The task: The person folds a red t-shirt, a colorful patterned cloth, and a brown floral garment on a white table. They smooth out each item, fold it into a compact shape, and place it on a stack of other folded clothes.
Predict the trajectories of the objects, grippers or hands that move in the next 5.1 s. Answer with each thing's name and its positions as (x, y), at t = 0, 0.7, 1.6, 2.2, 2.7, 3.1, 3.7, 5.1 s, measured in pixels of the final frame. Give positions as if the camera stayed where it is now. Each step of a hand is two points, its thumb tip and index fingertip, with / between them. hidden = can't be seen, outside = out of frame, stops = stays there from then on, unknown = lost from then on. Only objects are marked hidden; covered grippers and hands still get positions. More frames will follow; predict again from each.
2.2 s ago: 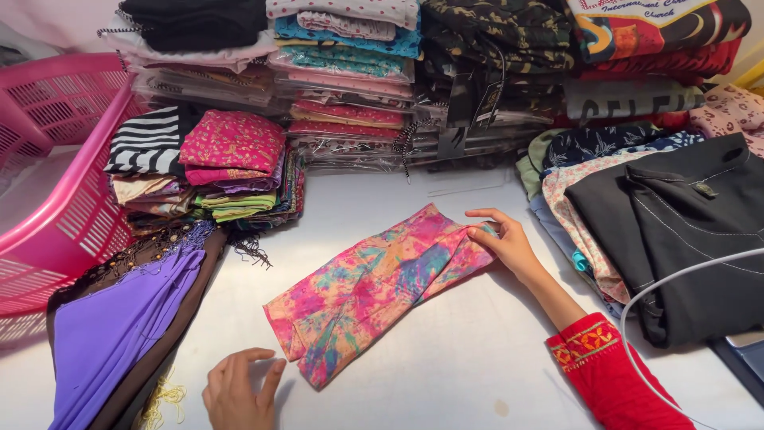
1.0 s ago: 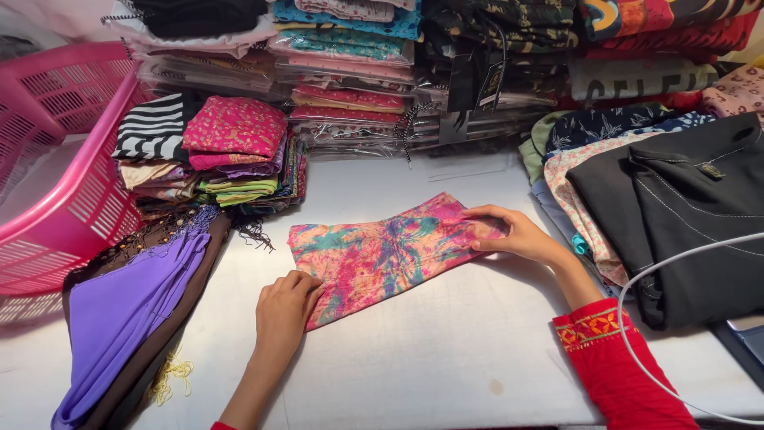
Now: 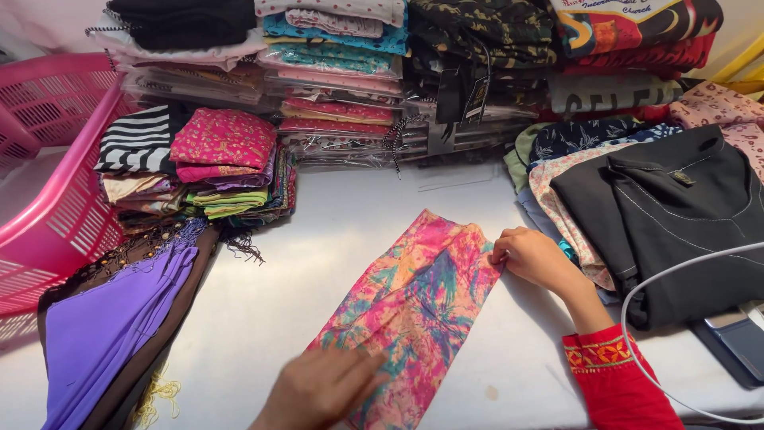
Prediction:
colorful pink tie-dye cloth: (406, 317) (406, 317) (413, 296) (405, 297) (419, 306) (419, 308) (412, 256) (411, 257)
left hand: (381, 381)/(377, 361) (388, 228)/(373, 205) (409, 212)/(396, 186) (396, 406)/(397, 380) (419, 374)/(425, 356) (373, 336)/(385, 329) (389, 323)/(387, 296) (374, 298)/(351, 266)
right hand: (507, 262)/(497, 261) (503, 266)/(500, 266) (496, 227)/(488, 221) (442, 337)/(432, 300) (468, 365)/(450, 346) (463, 393)/(463, 366) (470, 274)/(461, 266) (471, 267)/(472, 241)

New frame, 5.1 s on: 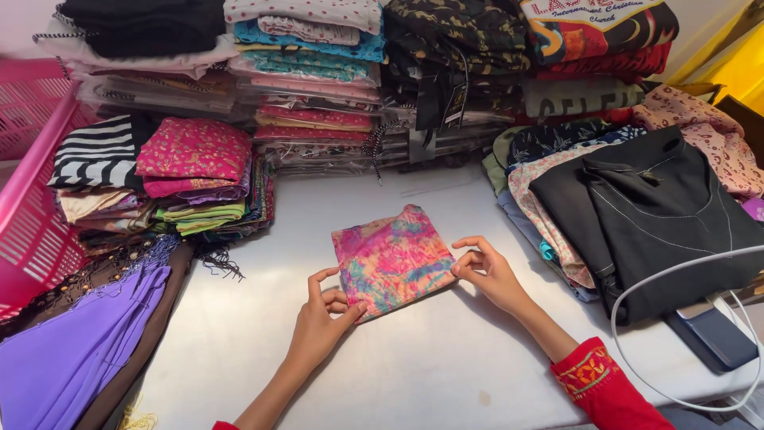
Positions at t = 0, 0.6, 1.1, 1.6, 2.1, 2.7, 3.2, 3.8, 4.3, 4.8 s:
colorful pink tie-dye cloth: (395, 262) (394, 260) (369, 195) (399, 307) (409, 313) (404, 306) (418, 318) (396, 311) (383, 305) (389, 294)
left hand: (360, 305)/(335, 274) (367, 315)/(362, 309) (326, 247)/(322, 239) (386, 379)/(384, 368) (380, 309)/(365, 300) (418, 389)/(398, 357) (421, 331)/(421, 319) (440, 377)/(416, 352) (385, 331)/(383, 345) (376, 326)/(341, 283)
right hand: (456, 268)/(455, 243) (457, 284)/(446, 272) (439, 198)/(438, 187) (476, 320)/(472, 310) (479, 319)/(475, 308) (479, 320)/(476, 310) (470, 326)/(458, 313) (466, 326)/(455, 312) (446, 311)/(438, 299) (438, 270)/(430, 268)

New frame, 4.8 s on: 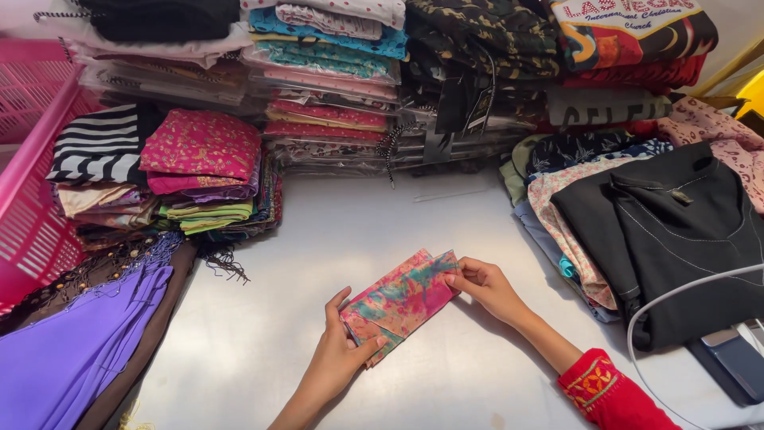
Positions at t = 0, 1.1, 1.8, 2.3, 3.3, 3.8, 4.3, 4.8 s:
colorful pink tie-dye cloth: (400, 302) (383, 296) (420, 319) (426, 289) (422, 306) (422, 294) (419, 283) (419, 283)
left hand: (386, 335)/(350, 287) (382, 345)/(378, 325) (400, 324)/(410, 316) (404, 311)/(395, 269) (397, 291)/(402, 304) (401, 300)/(405, 289) (413, 313)/(405, 265) (412, 308)/(403, 261)
right hand: (450, 279)/(442, 276) (421, 272)/(417, 246) (436, 358)/(429, 342) (452, 304)/(451, 281) (446, 305)/(437, 298) (449, 293)/(458, 272) (441, 309)/(435, 270) (441, 311)/(436, 270)

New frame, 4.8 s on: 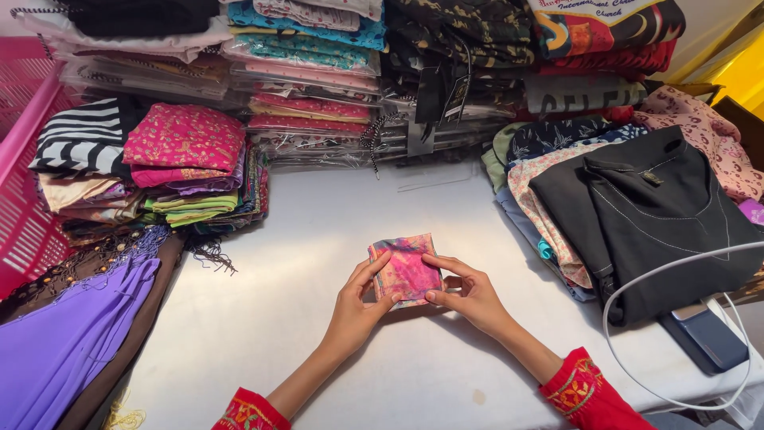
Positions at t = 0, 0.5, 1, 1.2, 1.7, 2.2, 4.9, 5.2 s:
colorful pink tie-dye cloth: (406, 271) (375, 247) (198, 116) (184, 141) (179, 137) (196, 156) (188, 114) (188, 114)
left hand: (399, 296)/(389, 251) (368, 271)/(364, 224) (177, 131)/(187, 84) (153, 155)/(175, 121) (215, 125)/(177, 108) (221, 154)/(179, 139) (471, 320)/(469, 275) (474, 320)/(472, 278)
right hand: (427, 298)/(422, 258) (423, 305)/(419, 260) (423, 309)/(420, 266) (421, 309)/(419, 268) (425, 301)/(417, 274) (429, 300)/(420, 277) unknown

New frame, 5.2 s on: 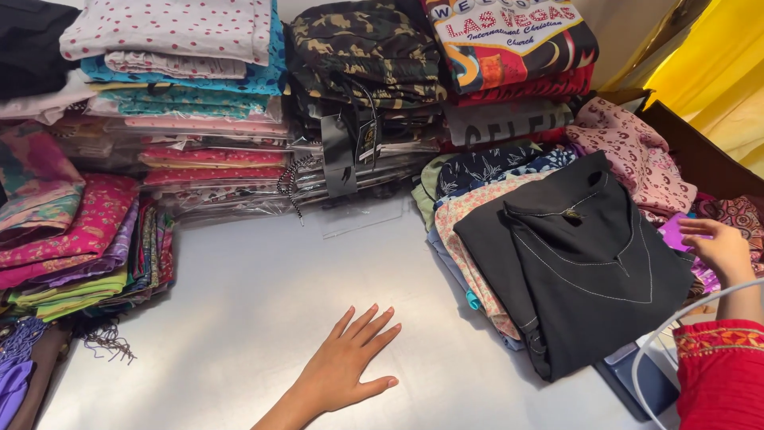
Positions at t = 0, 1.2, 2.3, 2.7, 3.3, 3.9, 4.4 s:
brown floral garment: hidden (671, 193) (546, 181) (426, 169) (290, 189) (130, 252) (223, 290)
left hand: (398, 383)/(400, 329) (395, 379)/(392, 324) (401, 371)/(400, 320) (374, 316)/(348, 268) (218, 282)/(201, 270) outside (389, 373)/(382, 374)
right hand: (683, 237)/(680, 223) (732, 196)/(730, 190) unknown

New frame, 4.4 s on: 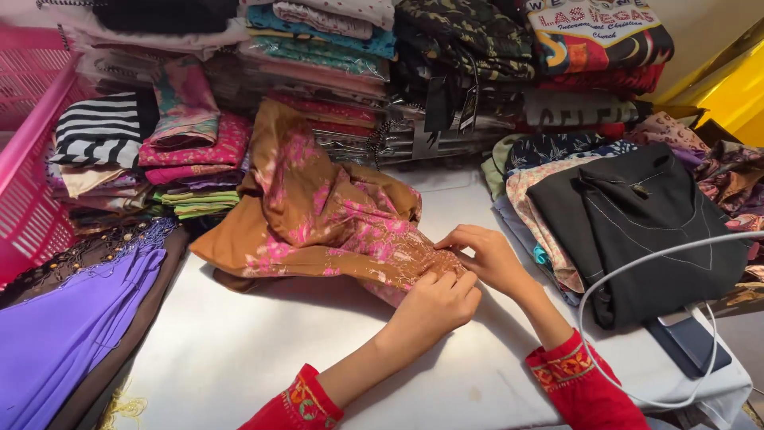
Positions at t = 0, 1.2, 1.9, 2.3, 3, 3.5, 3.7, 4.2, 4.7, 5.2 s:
brown floral garment: (328, 221) (357, 250) (406, 253) (383, 253) (353, 251) (415, 200) (433, 194) (374, 233) (392, 233) (390, 232)
left hand: (462, 300)/(457, 299) (309, 186)/(307, 176) (380, 235)/(374, 214) (303, 183)/(304, 163) (432, 247)/(430, 241) (345, 254)/(338, 225) (291, 178)/(291, 169) (283, 191)/(270, 194) (396, 224)/(392, 197) (396, 218)/(343, 173)
right hand: (452, 265)/(441, 248) (456, 269)/(448, 260) (521, 224)/(526, 204) (513, 225)/(528, 212) (404, 278)/(432, 229) (744, 39)/(718, 43) outside/(760, 86) (689, 138)/(718, 111) (406, 264)/(414, 198) (410, 272)/(406, 229)

